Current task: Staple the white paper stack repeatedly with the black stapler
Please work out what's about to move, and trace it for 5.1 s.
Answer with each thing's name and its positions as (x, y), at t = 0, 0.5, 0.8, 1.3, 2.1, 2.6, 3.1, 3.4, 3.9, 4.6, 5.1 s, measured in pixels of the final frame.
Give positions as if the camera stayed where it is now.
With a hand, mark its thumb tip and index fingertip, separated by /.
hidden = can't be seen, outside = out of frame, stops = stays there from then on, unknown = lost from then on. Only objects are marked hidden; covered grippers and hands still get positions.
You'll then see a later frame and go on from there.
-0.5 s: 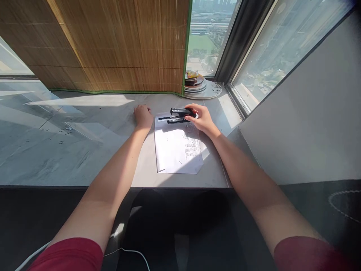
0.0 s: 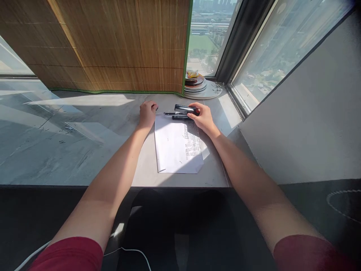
left hand: (157, 104)/(159, 109) (164, 100)/(163, 106) (164, 100)/(164, 104) (165, 103)/(165, 108) (168, 110)/(170, 109) (170, 114)/(171, 113) stops

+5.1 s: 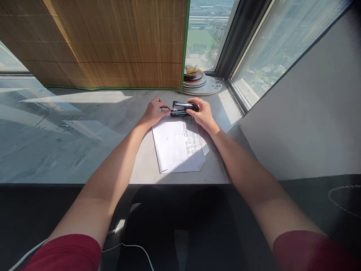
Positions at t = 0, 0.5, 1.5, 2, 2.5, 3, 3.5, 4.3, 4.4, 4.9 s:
black stapler: (184, 108) (184, 108) (189, 102) (188, 103) (186, 104) (188, 102) (186, 104) (179, 117) (180, 114) (193, 99)
white paper stack: (178, 144) (178, 144) (178, 144) (178, 144) (178, 144) (178, 144) (178, 144) (178, 144) (178, 144) (172, 134)
left hand: (171, 110)/(170, 109) (170, 110)/(170, 109) (170, 105)/(168, 102) (171, 107)/(169, 104) (172, 109)/(169, 106) (172, 107)/(170, 103) (171, 109)/(171, 106) (173, 123)/(176, 112) (173, 118)/(174, 110) (163, 105)/(161, 108)
right hand: (184, 109)/(184, 103) (184, 108)/(185, 102) (190, 104)/(190, 96) (191, 105)/(191, 96) (187, 106)/(189, 97) (190, 102)/(191, 95) (189, 105)/(191, 99) (184, 116)/(182, 108) (185, 113)/(184, 105) (194, 100)/(197, 96)

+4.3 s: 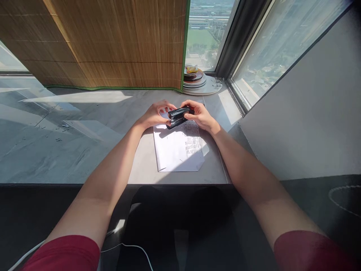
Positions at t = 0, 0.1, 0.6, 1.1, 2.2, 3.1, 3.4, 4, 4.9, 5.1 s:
black stapler: (179, 117) (180, 114) (193, 99) (198, 102) (195, 109) (200, 128) (196, 132) (192, 132) (201, 129) (203, 110)
white paper stack: (178, 143) (178, 143) (172, 134) (173, 123) (174, 128) (175, 134) (175, 134) (174, 134) (172, 134) (166, 133)
left hand: (173, 123)/(176, 112) (173, 118)/(174, 110) (163, 105)/(161, 108) (154, 97)/(153, 102) (154, 108)/(156, 106) (181, 123)/(189, 118) (182, 129)/(191, 122) (183, 128)/(190, 121) (181, 130)/(187, 121) (182, 124)/(187, 119)
right hand: (184, 116)/(182, 108) (185, 113)/(184, 105) (194, 99)/(197, 96) (201, 99)/(202, 99) (198, 107)/(195, 104) (187, 115)/(196, 123) (183, 123)/(190, 129) (183, 125)/(188, 130) (200, 136)/(204, 131) (198, 106)/(204, 112)

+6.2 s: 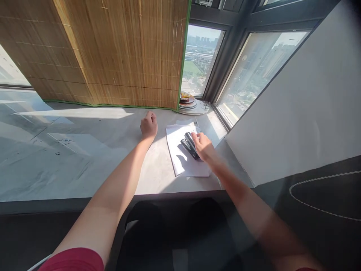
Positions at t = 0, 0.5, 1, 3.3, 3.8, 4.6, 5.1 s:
black stapler: (191, 145) (180, 146) stops
white paper stack: (186, 153) (183, 152) (145, 158) (180, 153) stops
left hand: (153, 114)/(157, 118) (148, 112)/(152, 116) (100, 120)/(104, 118) unknown
right hand: (195, 132)/(196, 138) (182, 127)/(189, 121) (141, 126)/(146, 118) (177, 127)/(179, 123) (177, 127)/(179, 122) (177, 127)/(178, 124) (178, 128)/(177, 126)

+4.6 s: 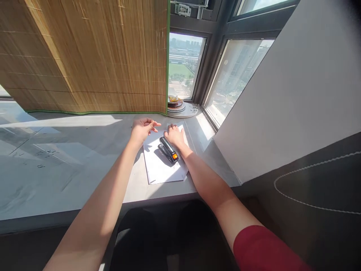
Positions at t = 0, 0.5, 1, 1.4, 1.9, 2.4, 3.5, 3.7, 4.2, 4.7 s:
black stapler: (168, 151) (168, 151) (168, 151) (168, 149) (163, 136) (168, 138) (160, 126) (160, 126) stops
left hand: (161, 119)/(155, 125) (161, 130)/(158, 134) (154, 127)/(158, 132) (154, 128)/(158, 132) (153, 128)/(156, 131) (151, 126)/(154, 129) (145, 123)/(149, 124) (145, 124)/(149, 124) (146, 125)/(148, 125) (149, 124)/(151, 123)
right hand: (167, 132)/(168, 128) (168, 132)/(167, 131) (158, 138)/(170, 145) (164, 149)/(167, 146) (162, 137)/(158, 133) (176, 134)/(168, 131) (161, 129)/(158, 130) (161, 128)/(158, 130) (162, 127)/(159, 130) (166, 127)/(161, 127)

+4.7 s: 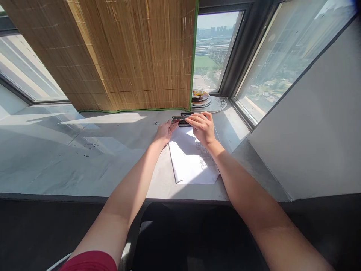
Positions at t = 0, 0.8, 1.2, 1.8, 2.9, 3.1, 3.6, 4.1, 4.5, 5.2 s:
black stapler: (185, 119) (185, 140) (187, 140) (187, 140) (187, 140) (187, 140) (187, 140) (186, 141) (193, 121) (190, 125)
left hand: (171, 119)/(173, 119) (180, 116)/(180, 121) (184, 120)/(183, 125) (188, 125)/(184, 128) (162, 128)/(162, 122) (162, 129)/(164, 125) (162, 127)/(164, 124) (170, 119)/(171, 121) (173, 115)/(171, 117) (173, 115)/(170, 116)
right hand: (189, 122)/(184, 122) (186, 144)/(185, 137) unknown

